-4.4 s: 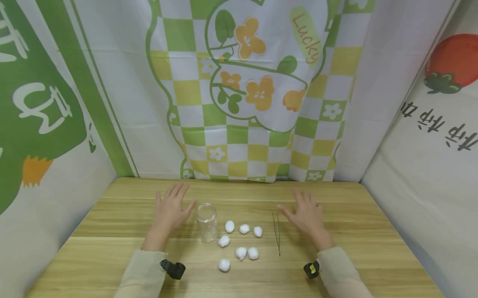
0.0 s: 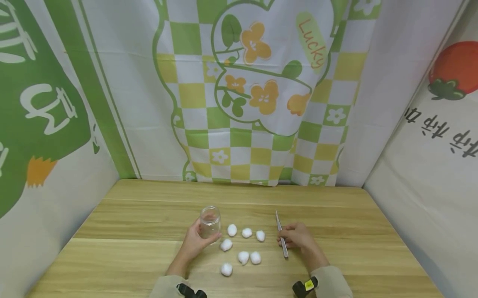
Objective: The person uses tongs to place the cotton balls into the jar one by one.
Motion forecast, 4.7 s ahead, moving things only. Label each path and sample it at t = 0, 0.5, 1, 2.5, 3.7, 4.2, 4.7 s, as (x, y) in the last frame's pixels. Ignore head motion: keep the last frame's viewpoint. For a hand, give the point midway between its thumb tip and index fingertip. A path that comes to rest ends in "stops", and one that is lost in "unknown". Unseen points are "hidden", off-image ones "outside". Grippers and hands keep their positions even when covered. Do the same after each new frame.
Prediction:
metal tweezer tongs: (282, 235) (282, 231) (280, 225) (276, 235) (274, 239) (273, 235) (271, 230)

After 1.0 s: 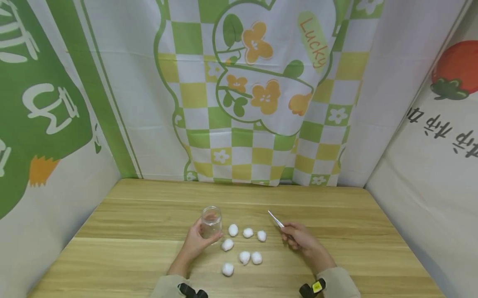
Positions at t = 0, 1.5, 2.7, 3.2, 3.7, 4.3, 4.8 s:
metal tweezer tongs: (281, 225) (278, 235) (275, 239) (274, 235) (272, 230) (270, 226) (265, 222)
white cotton ball: (261, 236) (261, 236) (260, 238) (260, 234) (257, 228) (255, 223) (249, 219)
right hand: (272, 227) (271, 233) (269, 239) (269, 235) (267, 230) (266, 226) (260, 223)

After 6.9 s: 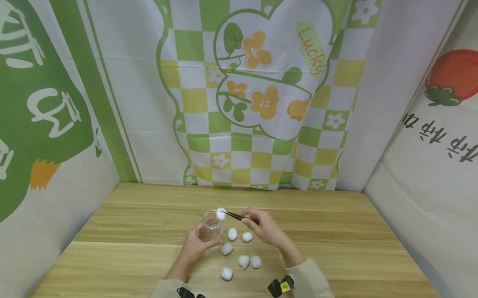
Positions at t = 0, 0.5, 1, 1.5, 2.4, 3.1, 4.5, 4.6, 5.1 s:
metal tweezer tongs: (238, 217) (232, 219) (231, 221) (236, 223) (244, 224) (251, 230) (262, 234) stops
white cotton ball: (221, 214) (215, 216) (214, 218) (217, 219) (208, 237) stops
right hand: (234, 218) (228, 220) (228, 222) (232, 223) (241, 225) (245, 231) (258, 234) stops

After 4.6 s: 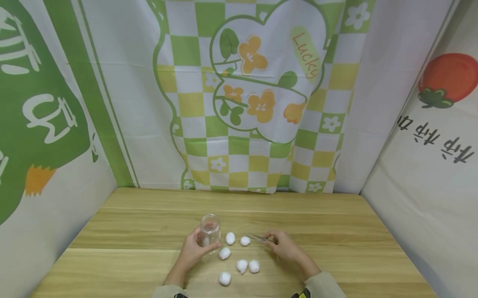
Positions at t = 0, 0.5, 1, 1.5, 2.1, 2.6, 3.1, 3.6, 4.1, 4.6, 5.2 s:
metal tweezer tongs: (260, 238) (259, 241) (258, 242) (259, 240) (262, 232) (263, 229) (262, 226) (260, 225) (250, 222) (238, 223) (234, 221)
white cotton ball: (245, 241) (245, 241) (244, 243) (244, 238) (247, 230) (248, 225) (246, 221) (244, 220) (234, 217) (222, 218) (217, 216)
right hand: (257, 238) (256, 241) (254, 243) (256, 240) (259, 233) (259, 230) (258, 228) (256, 227) (247, 225) (234, 225) (230, 224)

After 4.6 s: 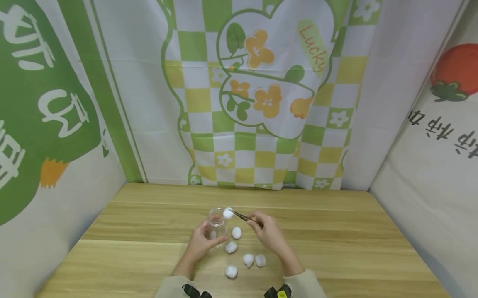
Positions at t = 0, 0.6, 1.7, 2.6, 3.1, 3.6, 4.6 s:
metal tweezer tongs: (244, 218) (240, 215) (250, 214) (253, 223) (253, 225) (252, 227) (251, 232)
white cotton ball: (228, 213) (224, 211) (220, 233) stops
right hand: (241, 220) (237, 219) (244, 216) (248, 221) (248, 225) (247, 227) (246, 232)

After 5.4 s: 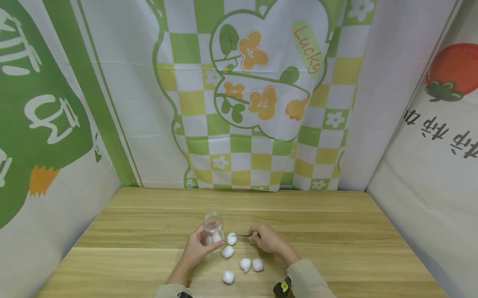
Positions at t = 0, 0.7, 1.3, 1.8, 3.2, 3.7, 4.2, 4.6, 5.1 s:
metal tweezer tongs: (246, 236) (246, 233) (249, 229) (250, 223) (245, 214) (238, 215) (233, 216) (232, 219) (232, 221)
white cotton ball: (232, 238) (231, 235) (234, 229) (234, 222) (229, 212) (221, 214) (216, 215) (215, 220) (216, 238)
right hand: (243, 236) (242, 233) (245, 228) (247, 223) (242, 215) (235, 215) (231, 217) (229, 221) (229, 222)

